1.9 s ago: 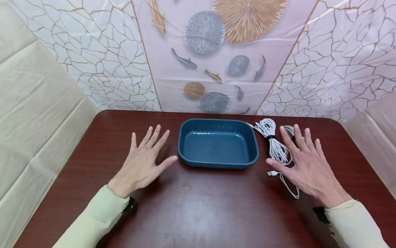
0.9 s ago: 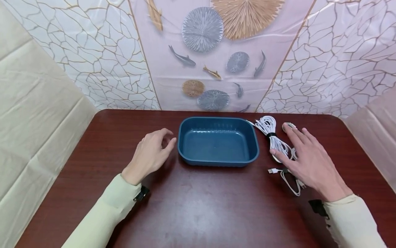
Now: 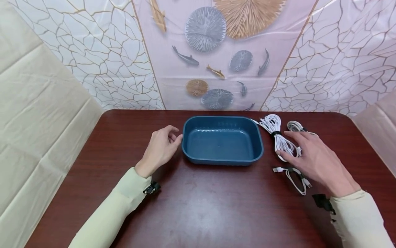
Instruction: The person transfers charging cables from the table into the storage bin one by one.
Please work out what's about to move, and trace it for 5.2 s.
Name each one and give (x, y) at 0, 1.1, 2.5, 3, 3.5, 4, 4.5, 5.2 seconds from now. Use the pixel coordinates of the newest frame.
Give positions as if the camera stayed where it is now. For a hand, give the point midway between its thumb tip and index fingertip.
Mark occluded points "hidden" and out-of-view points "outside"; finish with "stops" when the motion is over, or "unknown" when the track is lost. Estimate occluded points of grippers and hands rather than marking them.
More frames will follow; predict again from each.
right hand: (283, 141) (282, 142) (284, 144) (283, 145) (284, 147) (285, 149) (289, 152) (294, 158)

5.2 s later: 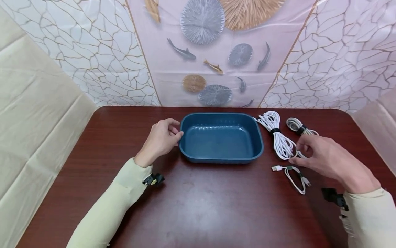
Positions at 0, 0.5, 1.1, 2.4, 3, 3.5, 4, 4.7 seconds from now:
right hand: (295, 157) (295, 160) (295, 169) (295, 175) (295, 174) (295, 177) stops

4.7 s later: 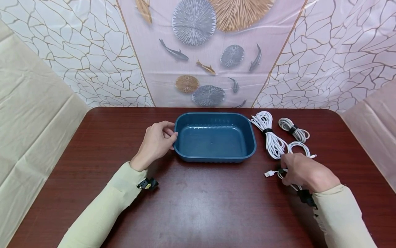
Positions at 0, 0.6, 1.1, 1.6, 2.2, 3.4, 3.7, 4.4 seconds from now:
short white USB cable with dark green strap: (285, 176) (285, 176) (286, 174) (286, 173) (289, 170) (285, 161) (284, 159) (279, 153)
right hand: (289, 175) (288, 175) (290, 174) (289, 173) (293, 172) (287, 164) (286, 159) (281, 153)

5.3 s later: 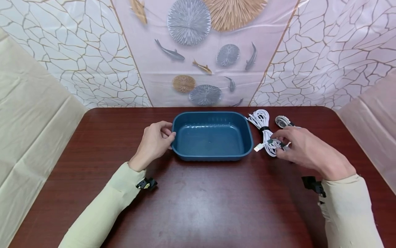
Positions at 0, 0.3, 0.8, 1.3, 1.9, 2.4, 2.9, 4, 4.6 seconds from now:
short white USB cable with dark green strap: (275, 145) (275, 143) (272, 140) (270, 138) (266, 136) (262, 134) (260, 132) (251, 132) (249, 130)
right hand: (278, 143) (276, 141) (274, 139) (271, 138) (268, 135) (264, 133) (261, 133) (254, 131) (253, 130)

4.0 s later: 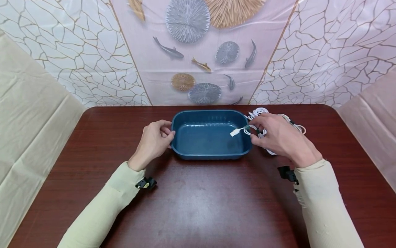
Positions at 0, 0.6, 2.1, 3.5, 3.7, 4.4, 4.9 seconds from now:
short white USB cable with dark green strap: (251, 130) (249, 128) (241, 127) (236, 126) (235, 126) stops
right hand: (254, 129) (252, 128) (245, 125) (239, 125) stops

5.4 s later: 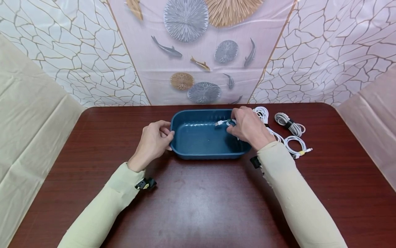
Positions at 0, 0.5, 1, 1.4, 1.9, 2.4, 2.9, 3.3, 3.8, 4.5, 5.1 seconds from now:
short white USB cable with dark green strap: (232, 124) (231, 125) (230, 124) (229, 124) (227, 125) stops
right hand: (235, 123) (235, 125) (235, 125) (233, 124) (231, 125) (230, 126) (229, 128) (231, 125) (228, 126) (226, 129) (230, 127)

